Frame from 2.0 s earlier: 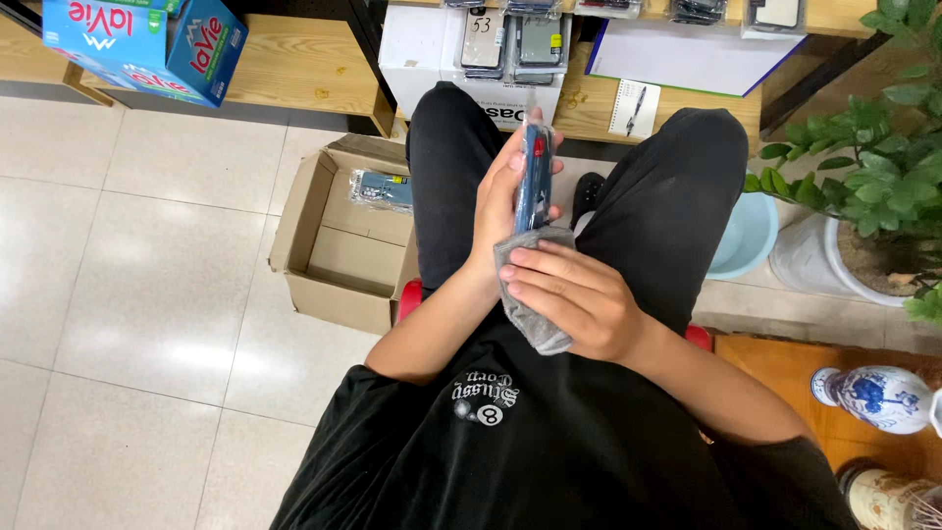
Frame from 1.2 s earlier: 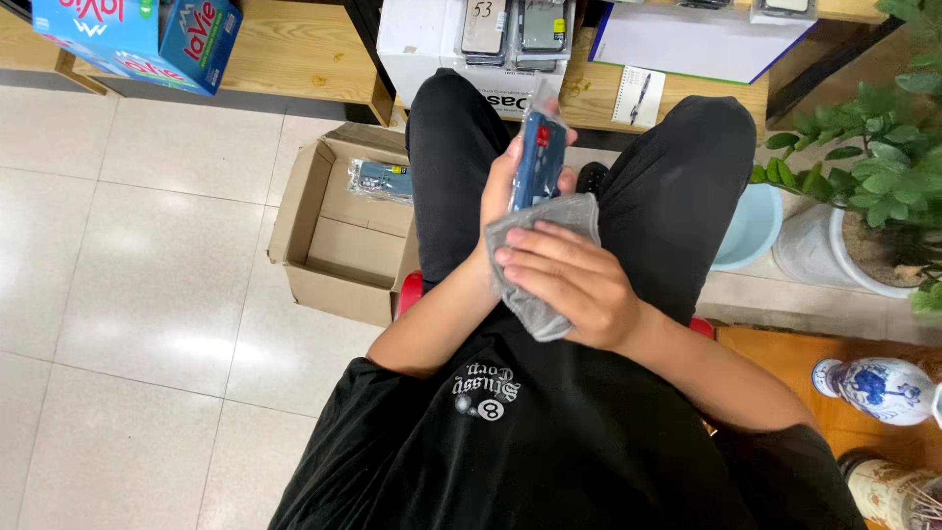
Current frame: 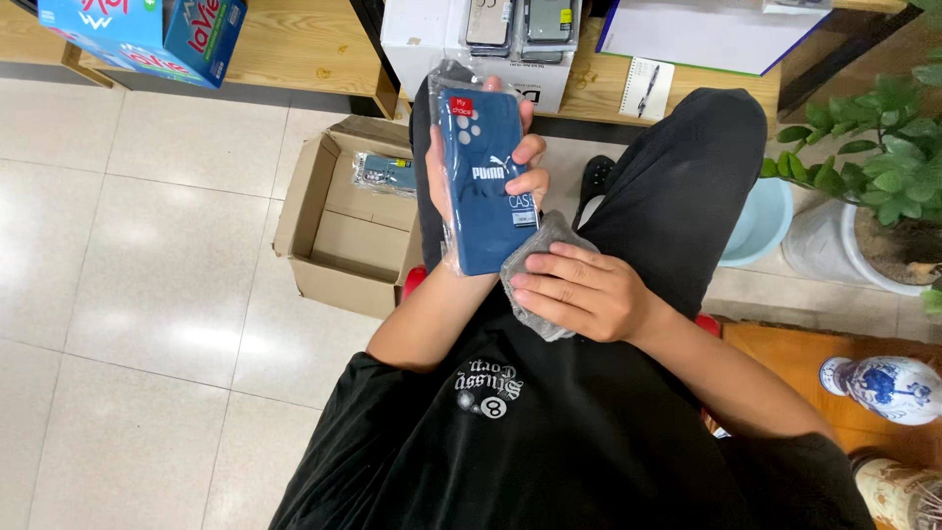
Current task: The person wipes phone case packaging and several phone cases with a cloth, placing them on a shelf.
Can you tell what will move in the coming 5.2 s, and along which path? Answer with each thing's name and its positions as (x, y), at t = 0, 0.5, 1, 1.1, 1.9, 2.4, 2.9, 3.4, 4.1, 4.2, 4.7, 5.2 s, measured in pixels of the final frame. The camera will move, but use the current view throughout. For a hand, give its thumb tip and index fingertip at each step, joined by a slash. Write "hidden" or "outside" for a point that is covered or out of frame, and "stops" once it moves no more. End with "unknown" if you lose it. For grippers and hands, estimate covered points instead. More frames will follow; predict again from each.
blue Puma phone case in plastic sleeve: (487, 180) (489, 186) (476, 179) (473, 178) (543, 148) (519, 161) (552, 178) (568, 156) (578, 221) (575, 212) (562, 175) (571, 194)
grey cleaning cloth: (543, 274) (538, 268) (549, 271) (551, 270) (616, 235) (639, 223) (558, 268) (573, 243) (638, 154) (664, 143) (563, 266) (563, 239)
left hand: (440, 125)/(486, 83) (448, 134)/(494, 97) (431, 120)/(477, 81) (431, 116)/(473, 79) (533, 135)/(429, 76) (482, 139)/(525, 78) (496, 137)/(566, 120) (512, 180)/(584, 169) (557, 191)/(586, 144) (543, 170)/(593, 164) (517, 161)/(584, 150) (509, 166)/(567, 138)
right hand: (536, 299)/(516, 294) (521, 302)/(501, 299) (543, 289)/(527, 286) (546, 286)/(530, 283) (619, 207)/(623, 176) (656, 193)/(661, 174) (536, 303)/(506, 276) (550, 273)/(517, 234) (639, 134)/(639, 94) (674, 125)/(680, 86) (549, 288)/(515, 258) (561, 241)/(524, 199)

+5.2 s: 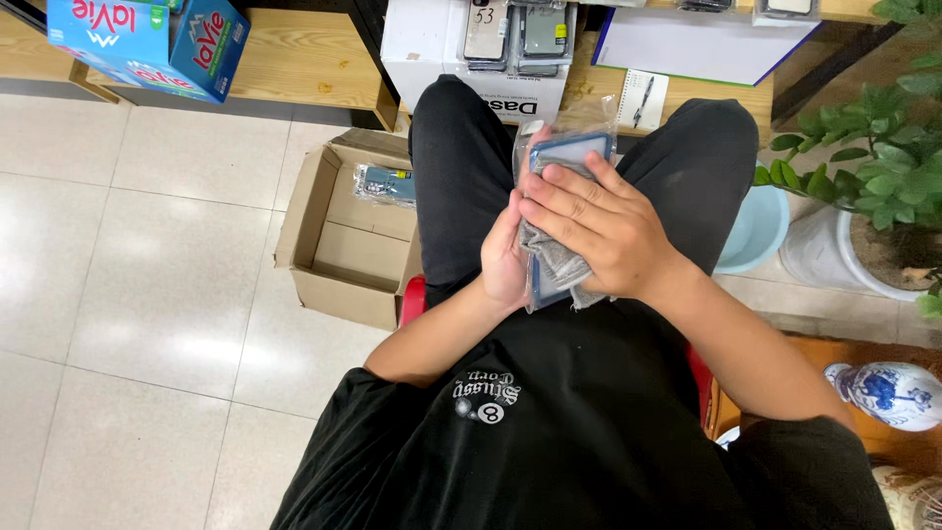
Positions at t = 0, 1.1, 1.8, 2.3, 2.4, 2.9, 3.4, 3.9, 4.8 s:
blue Puma phone case in plastic sleeve: (565, 199) (570, 245) (560, 260) (563, 257) (561, 259) (535, 311) (555, 297) (561, 236) (531, 204)
grey cleaning cloth: (558, 243) (612, 214) (597, 212) (616, 210) (609, 211) (585, 224) (592, 213) (623, 191) (592, 233)
left hand: (503, 172)/(559, 144) (568, 247)/(580, 161) (565, 260)/(568, 177) (565, 262)/(572, 162) (568, 261)/(576, 164) (572, 259)/(585, 184) (560, 257)/(576, 177) (559, 233)/(566, 135) (515, 146)/(513, 147)
right hand: (556, 244)/(519, 204) (578, 230)/(620, 167) (586, 209)/(576, 186) (616, 196)/(606, 176) (609, 200)/(598, 180) (549, 240)/(526, 218) (562, 223)/(539, 202) (624, 171)/(613, 147) (568, 241)/(568, 209)

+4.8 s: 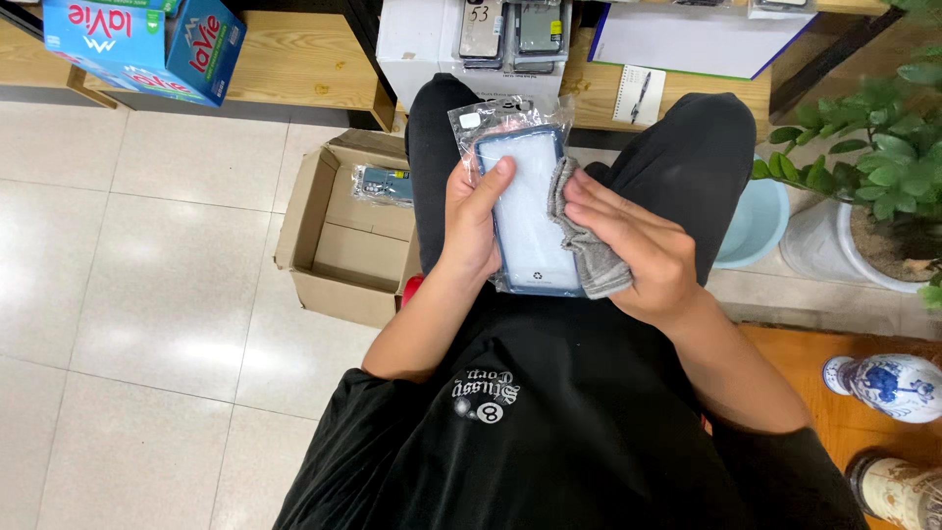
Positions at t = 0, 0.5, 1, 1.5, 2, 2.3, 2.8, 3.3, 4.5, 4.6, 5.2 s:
blue Puma phone case in plastic sleeve: (527, 206) (508, 191) (535, 210) (509, 190) (465, 191) (499, 163) (482, 152) (499, 193) (544, 181) (549, 185) (543, 242)
grey cleaning cloth: (587, 236) (611, 274) (608, 236) (606, 196) (557, 261) (582, 244) (648, 213) (591, 256) (674, 151) (677, 143) (565, 150)
left hand: (510, 149)/(508, 149) (485, 129)/(484, 133) (520, 154)/(509, 148) (470, 136)/(470, 105) (429, 104)/(486, 130) (452, 128)/(481, 111) (469, 142)/(448, 118) (525, 211)/(480, 184) (498, 168)/(546, 154) (498, 165)/(556, 142) (499, 163)/(544, 143)
right hand: (563, 244)/(563, 212) (592, 256)/(579, 233) (594, 223)/(591, 186) (616, 160)/(608, 140) (543, 222)/(527, 213) (550, 224)/(556, 194) (651, 194)/(653, 175) (569, 244)/(578, 213) (723, 109)/(715, 82) (723, 104)/(709, 77) (530, 189)/(501, 147)

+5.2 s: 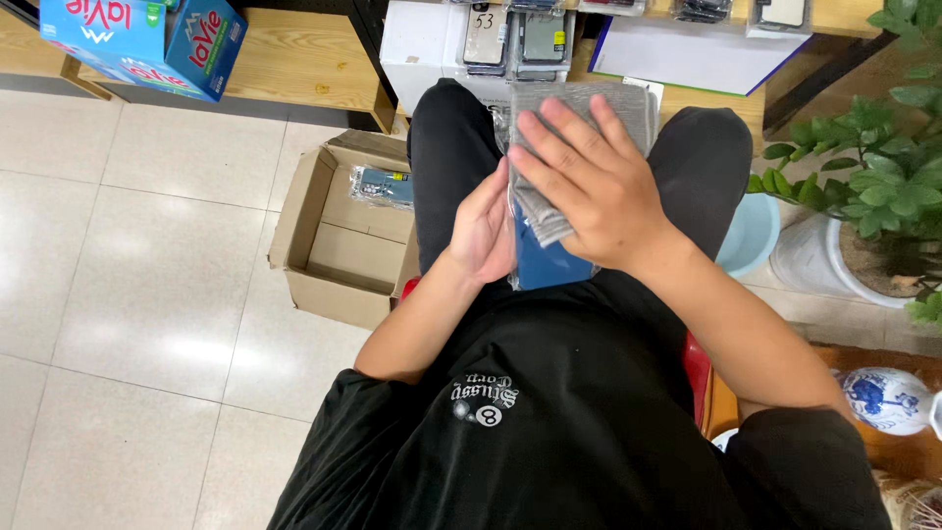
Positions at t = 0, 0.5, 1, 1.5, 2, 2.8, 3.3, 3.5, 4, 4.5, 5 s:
blue Puma phone case in plastic sleeve: (548, 243) (531, 159) (473, 113) (525, 31) outside outside outside outside outside outside outside
grey cleaning cloth: (574, 152) (553, 221) (548, 285) (609, 150) (627, 56) (629, 26) (613, 47) (626, 45) (624, 57) (628, 60) (626, 48)
left hand: (506, 163)/(551, 144) (497, 121)/(556, 127) (428, 59)/(481, 54) (486, 16)/(492, 0) outside outside outside outside outside outside outside
right hand: (537, 189)/(510, 147) (520, 262)/(486, 247) (545, 277)/(527, 264) (606, 110)/(597, 99) (611, 19)/(613, 23) outside (618, 4)/(619, 11) (619, 6)/(619, 12) (615, 17)/(615, 20) (631, 22)/(631, 23) (628, 13)/(629, 14)

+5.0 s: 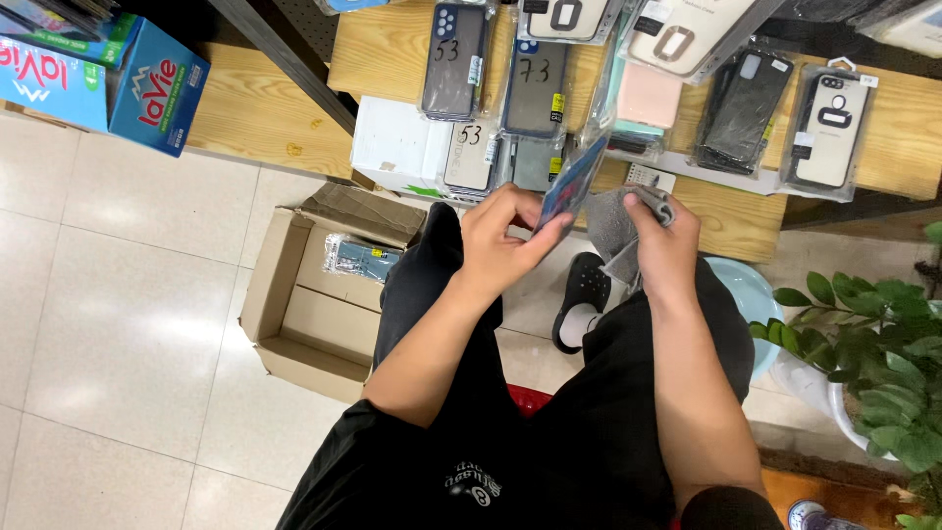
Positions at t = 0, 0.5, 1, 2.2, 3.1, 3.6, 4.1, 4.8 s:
blue Puma phone case in plastic sleeve: (573, 183) (551, 202) (421, 191) (478, 156) stops
grey cleaning cloth: (621, 230) (628, 229) (620, 224) (596, 223) (605, 210) (597, 218) (620, 313) (648, 343)
smoky grey phone case in sleeve marked 53: (453, 60) (453, 60) (453, 60) (453, 60) (455, 48) (457, 125) (575, 261) (512, 324)
left hand: (565, 212)/(539, 219) (528, 175)/(518, 169) (408, 166)/(409, 165) (484, 204)/(456, 126) (472, 94)/(416, 38) (490, 195)/(414, 122) (577, 310)/(533, 254) (479, 309)/(534, 261)
right hand: (627, 194)/(628, 190) (630, 192)/(629, 189) (625, 187)/(629, 185) (602, 190)/(606, 197) (611, 179)/(607, 183) (610, 183)/(607, 190) (613, 272)/(620, 251) (699, 345)/(692, 317)

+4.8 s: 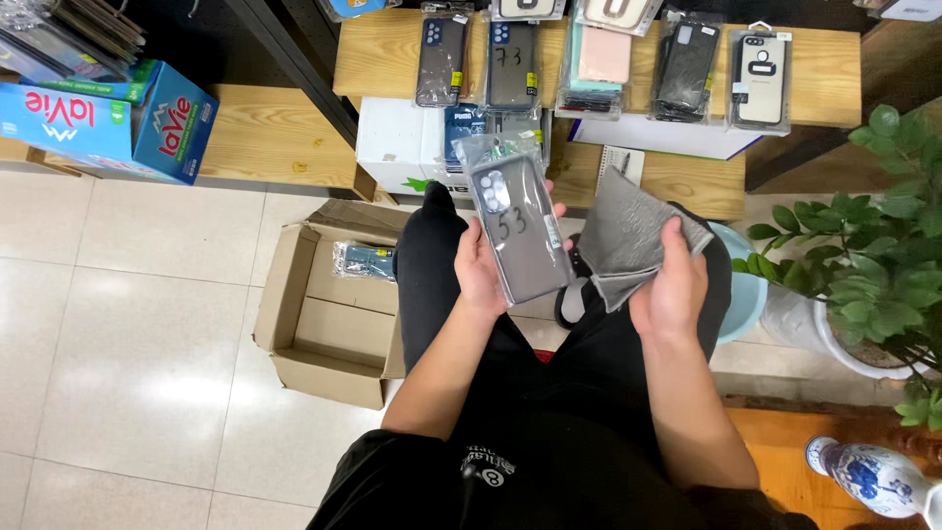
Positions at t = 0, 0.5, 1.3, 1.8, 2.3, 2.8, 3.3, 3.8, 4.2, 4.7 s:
grey cleaning cloth: (633, 236) (566, 218) (555, 270) (545, 298) (544, 335) (628, 247) (562, 251) (556, 299) (562, 323) (590, 249)
smoky grey phone case in sleeve marked 53: (517, 224) (541, 295) (556, 201) (536, 229) (519, 233) (544, 254) (534, 261) (524, 252) (525, 243) (551, 257)
left hand: (487, 219)/(528, 179) (524, 242)/(569, 240) (501, 224)/(584, 225) (482, 221)/(576, 219) (474, 216)/(538, 185) (526, 255)/(547, 210) (519, 265)/(540, 246) (498, 252)/(516, 226) (497, 237)/(504, 201) (522, 247)/(537, 204)
right hand: (673, 222)/(665, 209) (523, 325)/(517, 234) (499, 340)/(506, 259) (495, 360)/(488, 312) (554, 365)/(538, 324) (651, 265)/(652, 213) (547, 275)/(558, 232) (548, 319)/(554, 284) (557, 339)/(558, 309) (593, 258)/(599, 213)

